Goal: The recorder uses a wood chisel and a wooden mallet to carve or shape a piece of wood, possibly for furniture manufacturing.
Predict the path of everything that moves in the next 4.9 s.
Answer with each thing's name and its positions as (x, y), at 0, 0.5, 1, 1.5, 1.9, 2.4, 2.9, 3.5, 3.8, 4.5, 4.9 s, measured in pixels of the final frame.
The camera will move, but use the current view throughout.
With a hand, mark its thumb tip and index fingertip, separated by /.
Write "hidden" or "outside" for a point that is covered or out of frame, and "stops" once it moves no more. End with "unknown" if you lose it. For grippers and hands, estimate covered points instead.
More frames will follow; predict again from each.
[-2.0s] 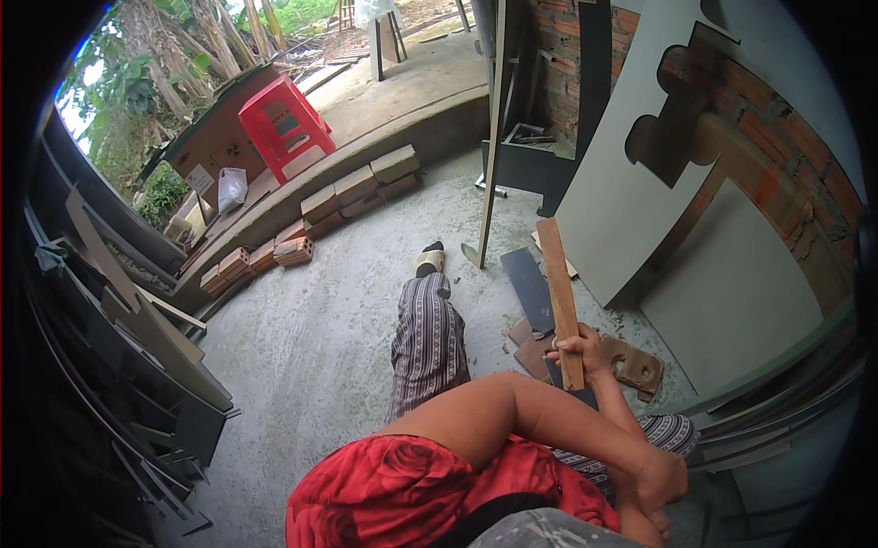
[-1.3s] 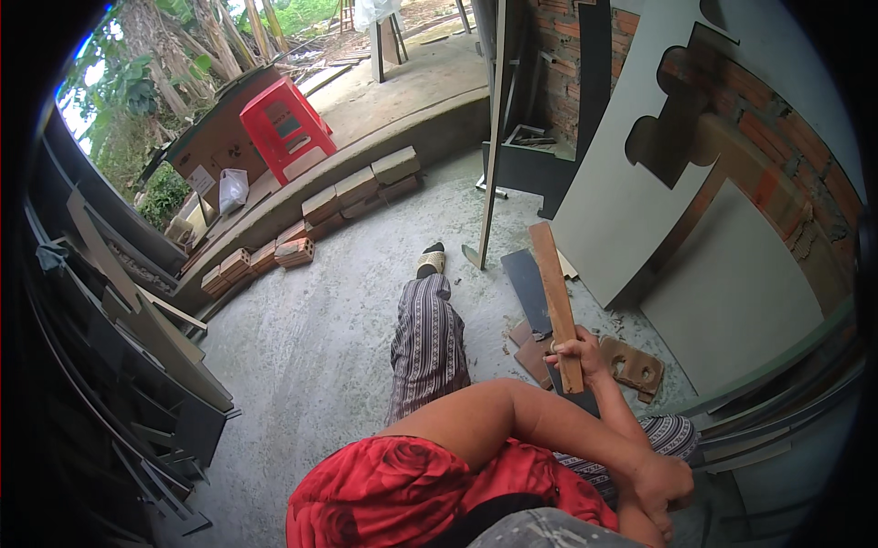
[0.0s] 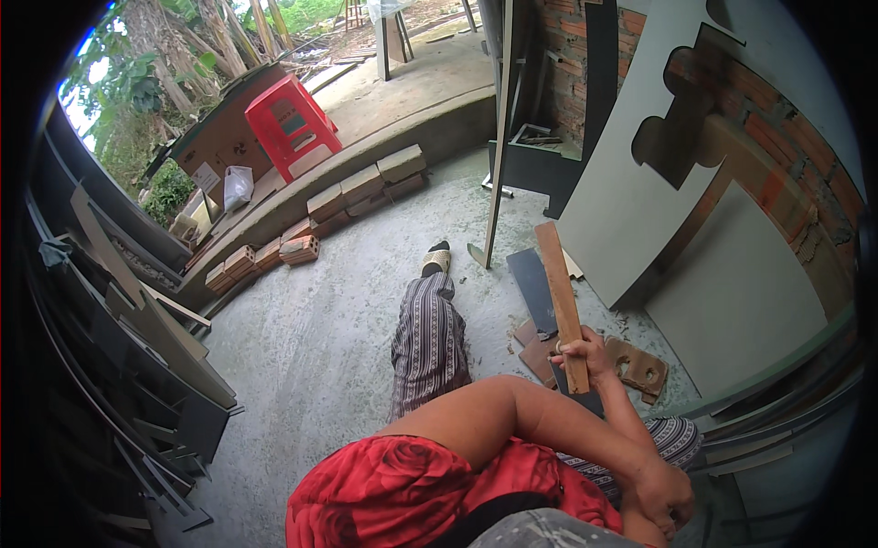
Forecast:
left hand: (663, 539)/(664, 522) (663, 538)/(661, 517) (664, 541)/(666, 525) (664, 534)/(664, 516) (655, 526)/(658, 509) (653, 526)/(667, 516) (653, 517)/(666, 509) (646, 516)/(657, 511) (653, 522)/(661, 517) (662, 522)/(660, 519) (660, 518)/(659, 520)

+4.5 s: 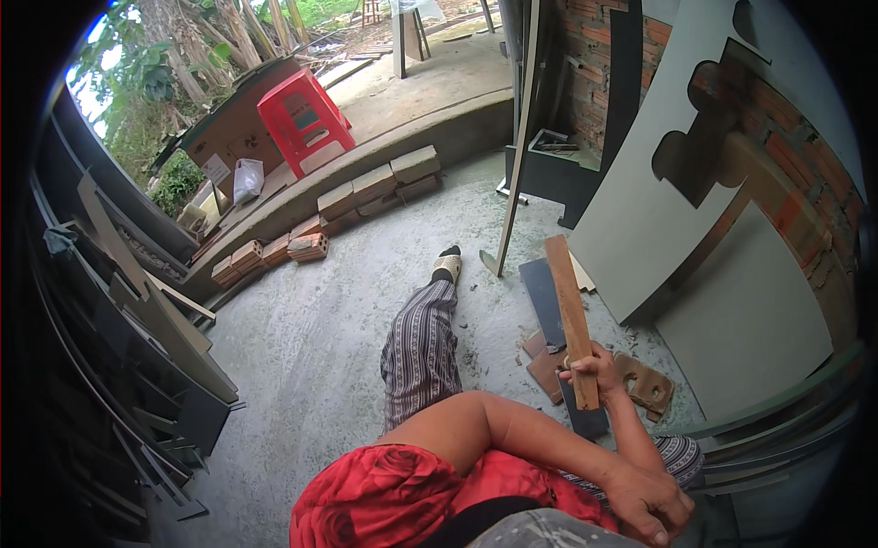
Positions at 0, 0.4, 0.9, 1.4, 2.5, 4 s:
left hand: outside/(657, 543) (658, 544)/(656, 544) (661, 545)/(663, 541) outside/(671, 546) (691, 536)/(670, 537) (688, 536)/(669, 540)

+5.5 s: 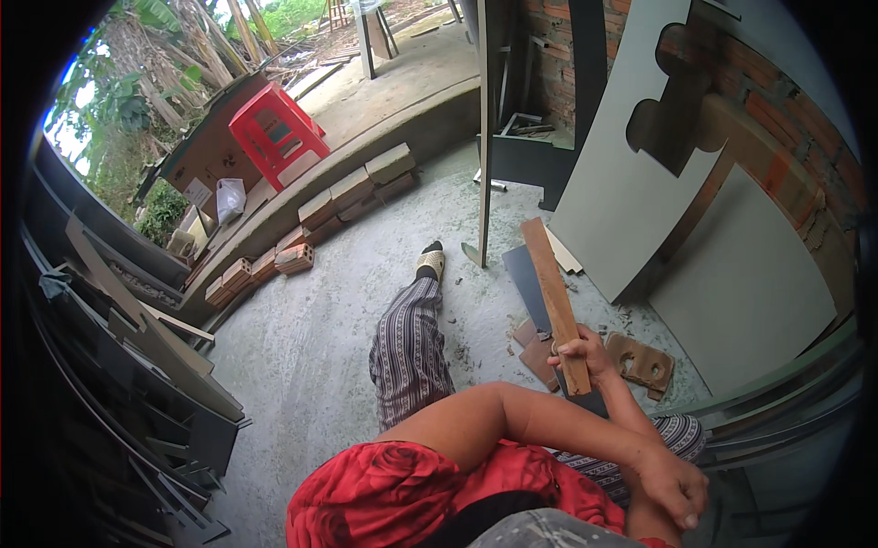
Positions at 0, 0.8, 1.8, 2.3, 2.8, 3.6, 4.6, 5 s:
left hand: (684, 525)/(668, 518) (681, 546)/(679, 542) (669, 535)/(669, 528) (661, 524)/(665, 518) (642, 519)/(658, 505) outside outside unknown

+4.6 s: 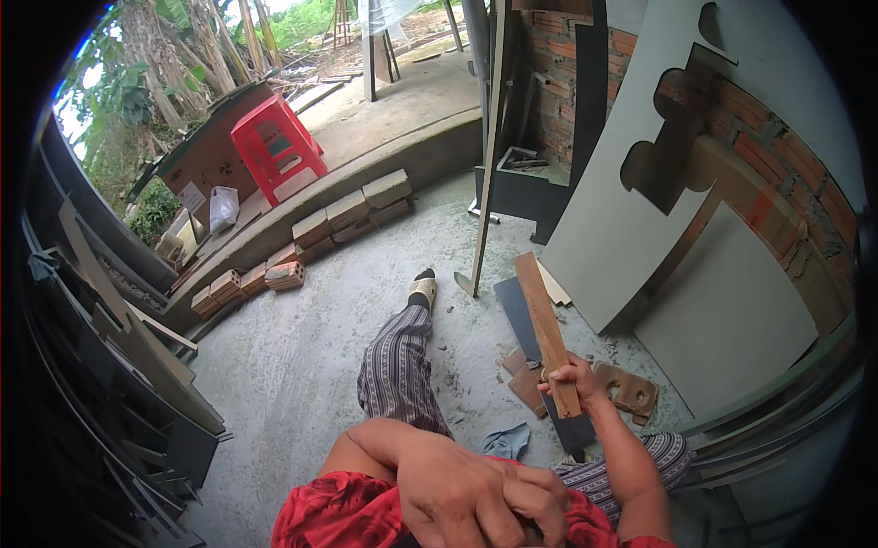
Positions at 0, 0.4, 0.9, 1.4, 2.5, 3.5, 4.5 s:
wooden block mallet: (547, 333) (550, 333) (550, 334) (550, 333) (543, 336) (569, 328) (585, 331)
wood chisel: (543, 375) (546, 373) (545, 374) (545, 373) (539, 376) (545, 372) (528, 334)
right hand: (557, 374)/(548, 360) (558, 372)/(550, 357) (557, 374)/(549, 358) (557, 374)/(549, 359) (553, 377)/(544, 363) (575, 381)/(572, 357) (578, 383)/(594, 349)

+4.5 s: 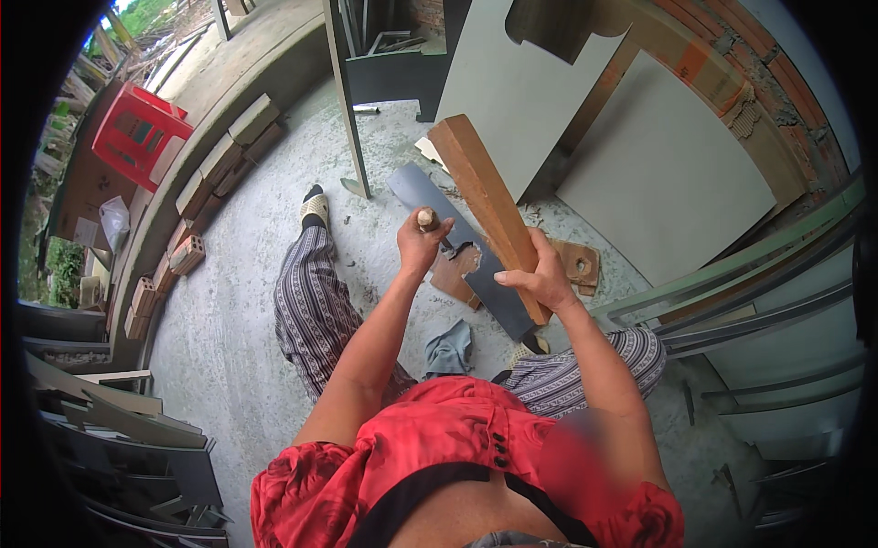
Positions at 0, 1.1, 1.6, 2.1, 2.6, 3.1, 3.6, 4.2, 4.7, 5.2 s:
wooden block mallet: (494, 212) (477, 234) (479, 237) (484, 228) (478, 207) (477, 206) (499, 219) (513, 259) (506, 250) (501, 248)
wood chisel: (434, 227) (442, 221) (442, 227) (457, 227) (455, 225) (456, 226) (434, 224) (401, 243) (424, 280) (434, 276)
left hand: (450, 222)/(434, 220) (460, 216)/(444, 213) (461, 223)/(452, 212) (468, 232)/(458, 222) (467, 229)/(456, 222) (467, 229)/(456, 220) (449, 226)/(437, 222) (398, 227)/(392, 229) (435, 263)/(429, 260) (442, 260)/(441, 248)
right hand: (500, 277)/(511, 231) (499, 287)/(515, 242) (500, 292)/(513, 251) (500, 281)/(514, 243) (504, 284)/(520, 239) (500, 287)/(517, 243) (507, 274)/(526, 244) (515, 292)/(538, 262) (510, 287)/(530, 256) (515, 289)/(526, 254)

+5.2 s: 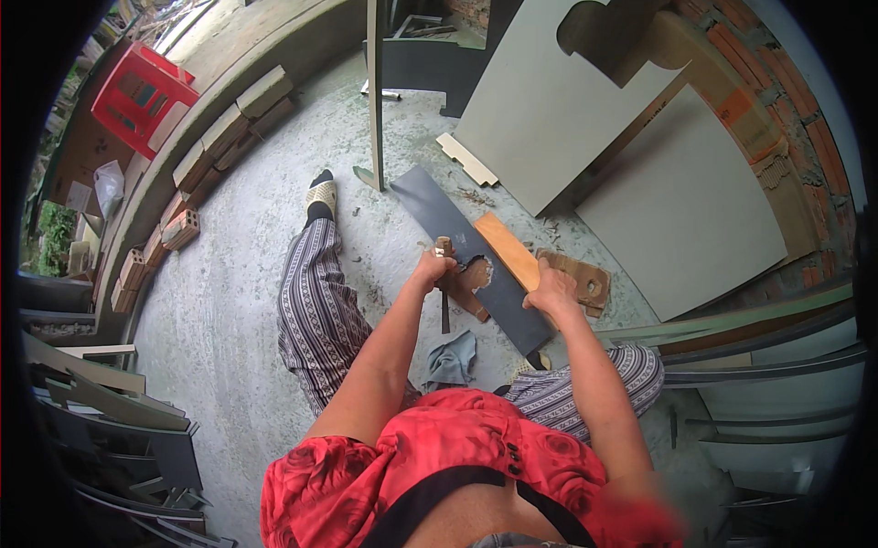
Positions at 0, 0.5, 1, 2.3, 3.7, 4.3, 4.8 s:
wooden block mallet: (519, 260) (519, 272) (522, 271) (521, 257) (492, 256) (547, 272) (556, 277)
wood chisel: (443, 279) (445, 288) (462, 301) (459, 231) (459, 258) (399, 200) (368, 178)
left hand: (454, 264)/(453, 251) (455, 268)/(454, 267) (473, 286)/(474, 283) (476, 228)/(469, 217) (479, 251)/(477, 242) (434, 217)/(421, 202) (403, 184)/(390, 173)
right hand: (528, 304)/(542, 270) (532, 314)/(546, 280) (530, 312)/(542, 279) (527, 300)/(545, 266) (513, 320)/(538, 278) (545, 309)/(567, 287) (482, 325)/(474, 303)

